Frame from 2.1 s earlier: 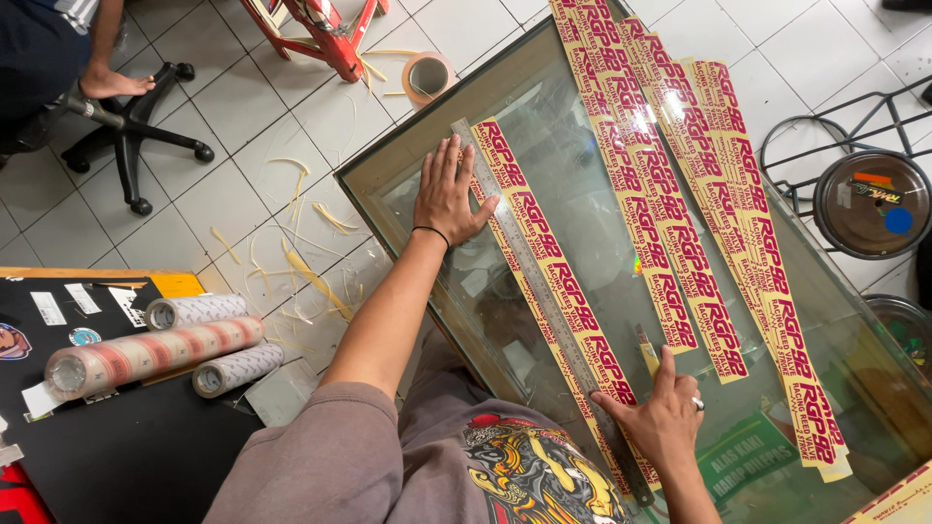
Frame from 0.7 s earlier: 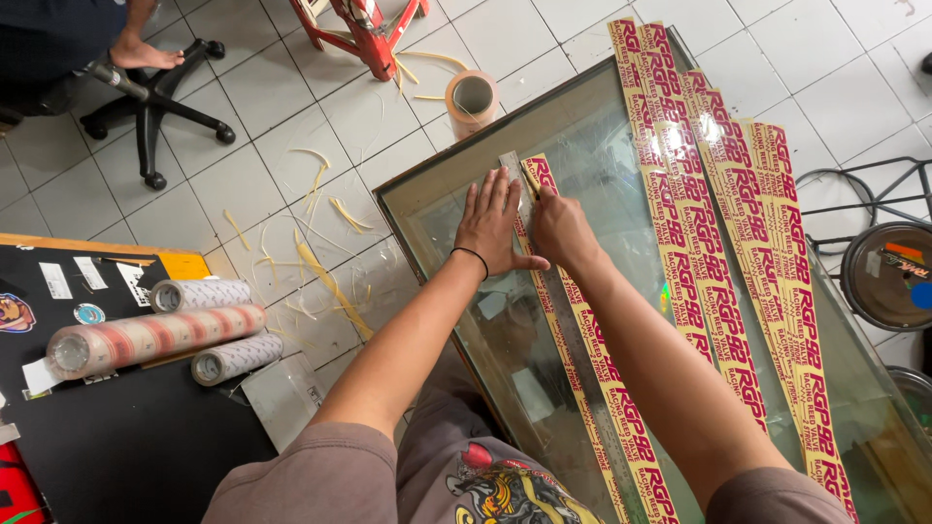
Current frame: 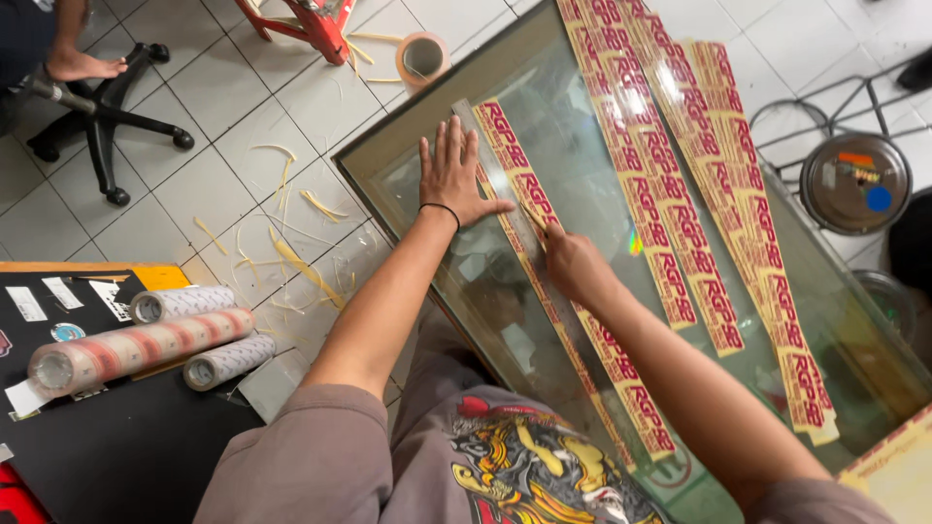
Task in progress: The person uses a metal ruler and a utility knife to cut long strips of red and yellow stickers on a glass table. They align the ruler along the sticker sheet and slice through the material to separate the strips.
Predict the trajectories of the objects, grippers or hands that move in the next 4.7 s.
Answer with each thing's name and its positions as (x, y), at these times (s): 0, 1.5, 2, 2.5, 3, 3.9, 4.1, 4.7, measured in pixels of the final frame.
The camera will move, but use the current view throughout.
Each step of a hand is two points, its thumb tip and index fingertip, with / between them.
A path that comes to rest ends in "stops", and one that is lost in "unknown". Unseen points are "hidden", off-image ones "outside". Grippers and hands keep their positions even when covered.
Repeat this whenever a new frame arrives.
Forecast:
metal ruler: (555, 294) (540, 282) (544, 287) (529, 232) (555, 275) (550, 270) stops
yellow utility knife: (536, 224) (536, 242) (584, 327) (547, 232) stops
red and yellow sticker strip: (565, 284) (549, 275) (554, 277) (524, 193) (532, 206) stops
left hand: (514, 210)/(471, 135) (552, 291)/(509, 212) (551, 290)/(510, 211) (561, 274)/(525, 215) (568, 300)/(532, 223) stops
right hand: (553, 246)/(551, 245) (532, 282)/(549, 262) (590, 351)/(590, 331) (550, 269)/(560, 249) (564, 246)/(560, 249) stops

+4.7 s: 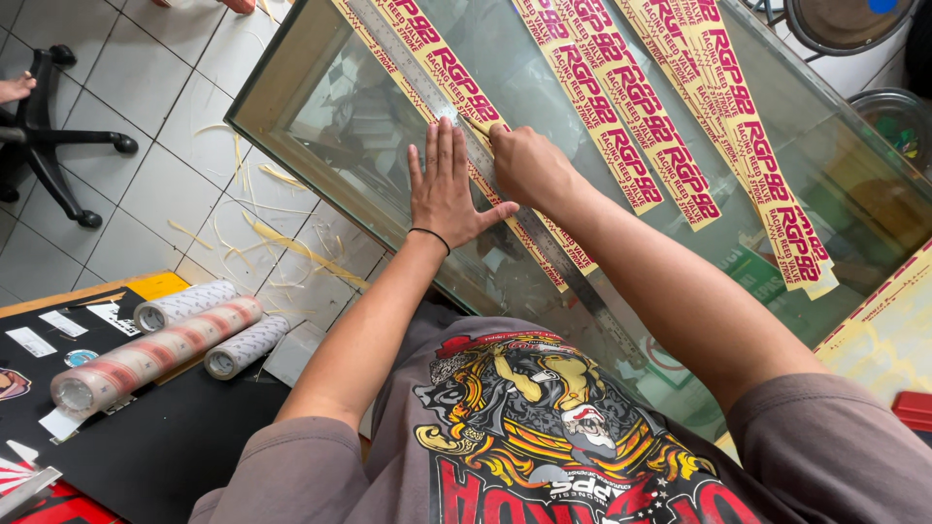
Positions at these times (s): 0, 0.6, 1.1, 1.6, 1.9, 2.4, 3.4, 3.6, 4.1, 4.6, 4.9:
metal ruler: (491, 178) (479, 196) (509, 267) (523, 245) (510, 230) (476, 248) (546, 292) stops
yellow utility knife: (481, 128) (568, 242) (577, 245) (575, 251) (598, 289) (597, 283) (618, 207) (729, 174) (528, 199) (717, 201) (835, 377)
red and yellow sticker strip: (451, 111) (447, 122) (465, 167) (477, 157) (472, 152) (435, 149) (394, 124) (390, 105) (449, 47) (620, 50) (662, 97)
red and yellow sticker strip: hidden hidden hidden hidden hidden hidden (478, 75) (547, 57) (603, 14) stops
left hand: (520, 211)/(460, 130) (522, 210)/(460, 130) (550, 244)/(501, 178) (562, 261)/(508, 191) (562, 260)/(509, 190) (556, 274)/(507, 201) (475, 177)/(430, 116) (469, 164)/(432, 113) (484, 132)/(476, 102) outside (522, 17)/outside
right hand: (500, 150)/(499, 150) (574, 274)/(573, 250) (594, 272)/(591, 263) (596, 280)/(590, 267) (608, 319)/(607, 294) (582, 298)/(608, 271) (606, 234)/(617, 208) (699, 189)/(723, 178) (511, 202)/(520, 199) (677, 221)/(713, 217) (813, 352)/(861, 404)

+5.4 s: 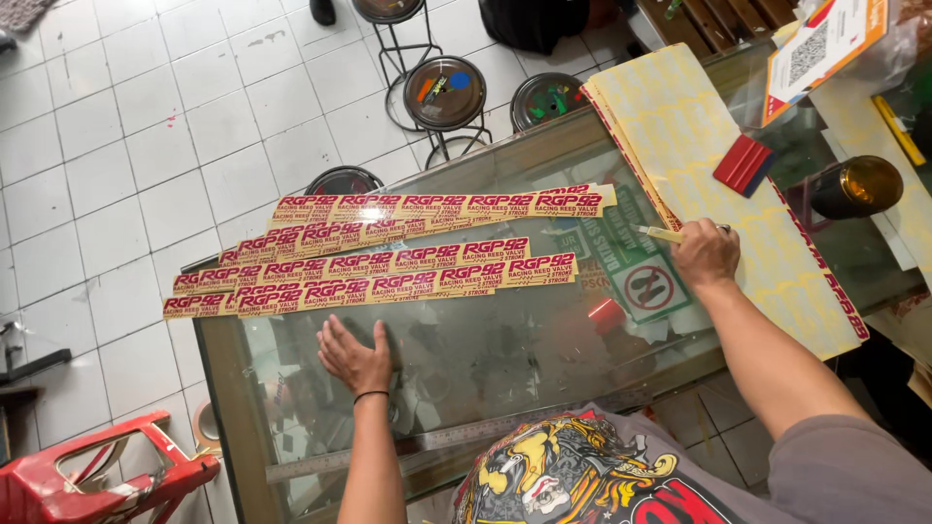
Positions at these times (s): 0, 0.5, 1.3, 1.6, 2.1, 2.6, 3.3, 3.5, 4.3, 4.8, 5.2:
metal ruler: (430, 438) (430, 438) (430, 438) (430, 438) (430, 438) (369, 499) (368, 458) (352, 433) (261, 458) (253, 448) (262, 413)
yellow utility knife: (663, 234) (677, 240) (559, 336) (552, 356) (460, 410) (470, 420) (510, 353) (480, 344) (443, 319) (445, 316) (557, 381)
white and yellow sticker sheet: (724, 204) (742, 218) (626, 264) (570, 276) (426, 339) (407, 353) (403, 356) (424, 385) (410, 390) (419, 393) (398, 394)
left hand: (381, 325)/(331, 317) (428, 322)/(395, 302) (523, 301)/(474, 250) (462, 303)/(470, 318) (346, 414)/(360, 420) (311, 480)/(315, 478) (351, 406)/(309, 418) (391, 434)/(339, 441) (284, 397)/(233, 406) stops
right hand: (668, 235)/(686, 235) (680, 232)/(686, 236) (574, 313)/(550, 295) (562, 328)/(538, 315) (454, 396)/(438, 381) (492, 421)/(484, 403) (515, 376)/(497, 353) (488, 357)/(467, 333) (453, 365)/(441, 296) (456, 364)/(445, 296) (546, 355)/(530, 345)

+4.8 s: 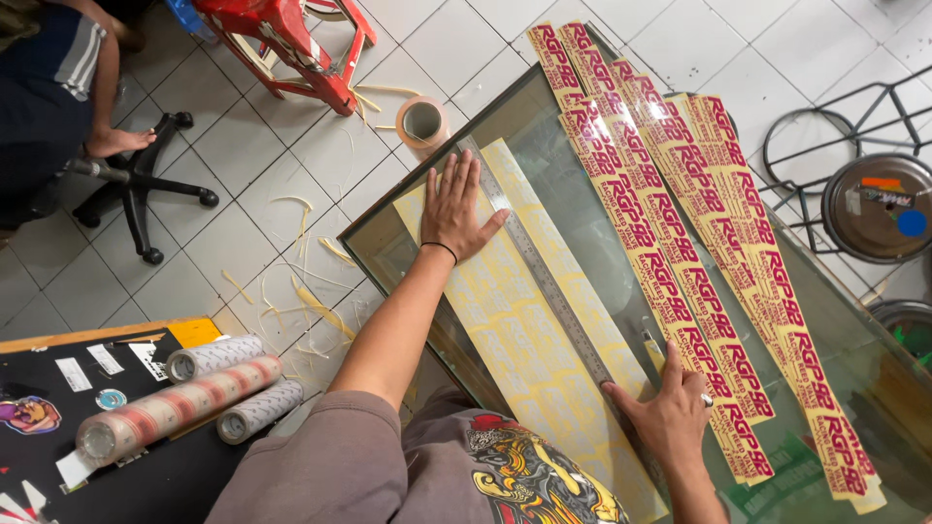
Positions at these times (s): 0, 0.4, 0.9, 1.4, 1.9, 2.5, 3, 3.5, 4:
metal ruler: (562, 309) (554, 292) (565, 304) (567, 304) (566, 301) (577, 321) (567, 317) stops
yellow utility knife: (654, 352) (631, 501) (632, 518) (633, 514) (633, 513) (632, 515) stops
white and yellow sticker sheet: (536, 327) (528, 306) (534, 312) (536, 312) (535, 310) (547, 333) stops
left hand: (506, 211)/(476, 158) (513, 210)/(480, 158) (516, 218)/(486, 163) (516, 217)/(487, 163) (516, 216)/(486, 162) (516, 212)/(482, 158) (509, 214)/(474, 160) (509, 215)/(474, 160) (522, 234)/(472, 158)
right hand: (608, 384)/(674, 341) (652, 479)/(657, 458) (667, 506)/(676, 487) (669, 507)/(678, 484) (666, 508)/(674, 483) (639, 506)/(670, 486) (630, 508)/(664, 487) (614, 510)/(663, 488) (613, 508)/(666, 487)

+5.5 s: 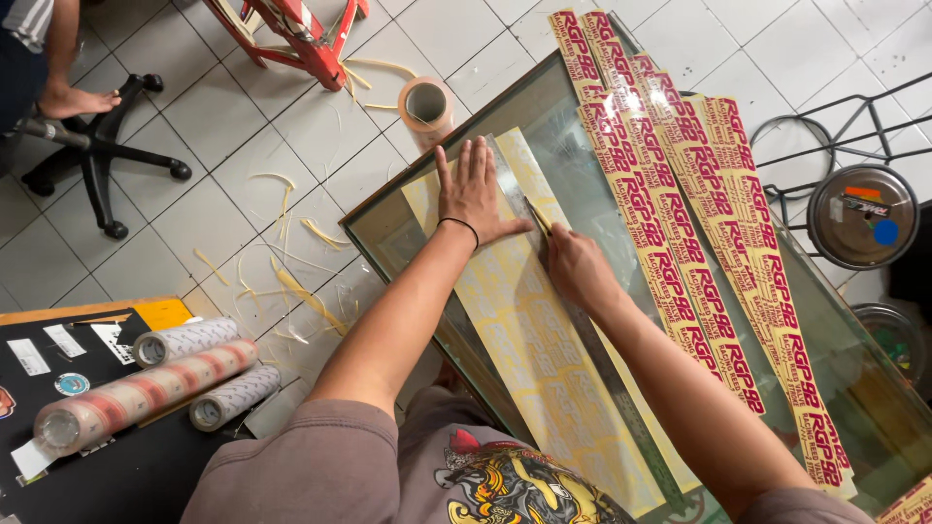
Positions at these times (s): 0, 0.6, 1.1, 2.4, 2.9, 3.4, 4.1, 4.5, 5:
metal ruler: (582, 311) (577, 315) (573, 308) (583, 330) (591, 347) (589, 343) (589, 340) (584, 324) (582, 321)
yellow utility knife: (539, 218) (584, 296) (576, 279) (645, 414) (645, 405) (646, 409) (696, 523) (702, 472) (703, 454)
white and yellow sticker sheet: (550, 320) (549, 324) (551, 323) (554, 343) (560, 354) (555, 350) (562, 352) (557, 341) (536, 339)
left hand: (535, 227)/(489, 153) (536, 227)/(491, 148) (608, 366)/(564, 288) (611, 370)/(567, 293) (656, 463)/(607, 378) (653, 461)/(605, 375) (655, 459)/(610, 380) (651, 460)/(611, 380) (618, 435)/(606, 372)
right hand: (550, 243)/(552, 245) (597, 315)/(601, 332) (596, 304)/(599, 308) (664, 437)/(667, 459) (671, 432)/(670, 439) (669, 440)/(666, 448) outside (684, 494)/(707, 486) (679, 467)/(695, 462)

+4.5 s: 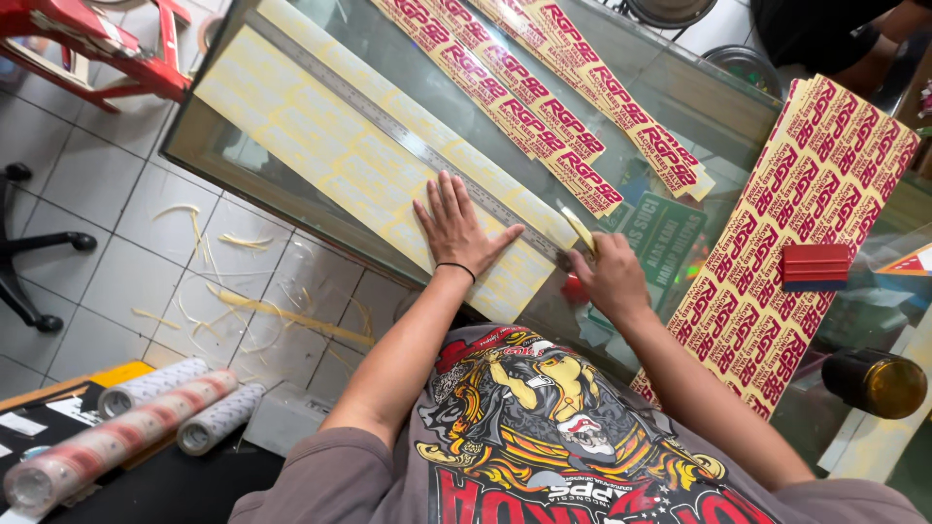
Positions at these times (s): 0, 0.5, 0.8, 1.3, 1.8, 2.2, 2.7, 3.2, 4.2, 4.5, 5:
metal ruler: (415, 144) (420, 148) (420, 148) (404, 135) (403, 131) (400, 127) (376, 139) (395, 152) stops
yellow utility knife: (578, 229) (575, 215) (655, 156) (512, 210) (506, 194) (500, 203) (470, 214) (510, 176) stops
white and yellow sticker sheet: (386, 160) (383, 179) (391, 179) (368, 171) (378, 182) (383, 183) (380, 180) (384, 168) (378, 165) stops
white and yellow sticker strip: (425, 125) (433, 122) (498, 88) (513, 93) stops
left hand: (522, 233)/(457, 179) (492, 230)/(456, 179) (472, 229)/(455, 179) (377, 170)/(359, 137) (335, 156)/(303, 124) (335, 156)/(304, 122) (304, 91)/(260, 55) (308, 75)/(260, 32) stops
right hand: (570, 254)/(589, 239) (560, 236)/(575, 228) (627, 176)/(638, 175) (505, 230)/(526, 215) (502, 226)/(522, 209) (507, 224)/(520, 217) (477, 229)/(478, 206) (483, 224)/(529, 162) stops

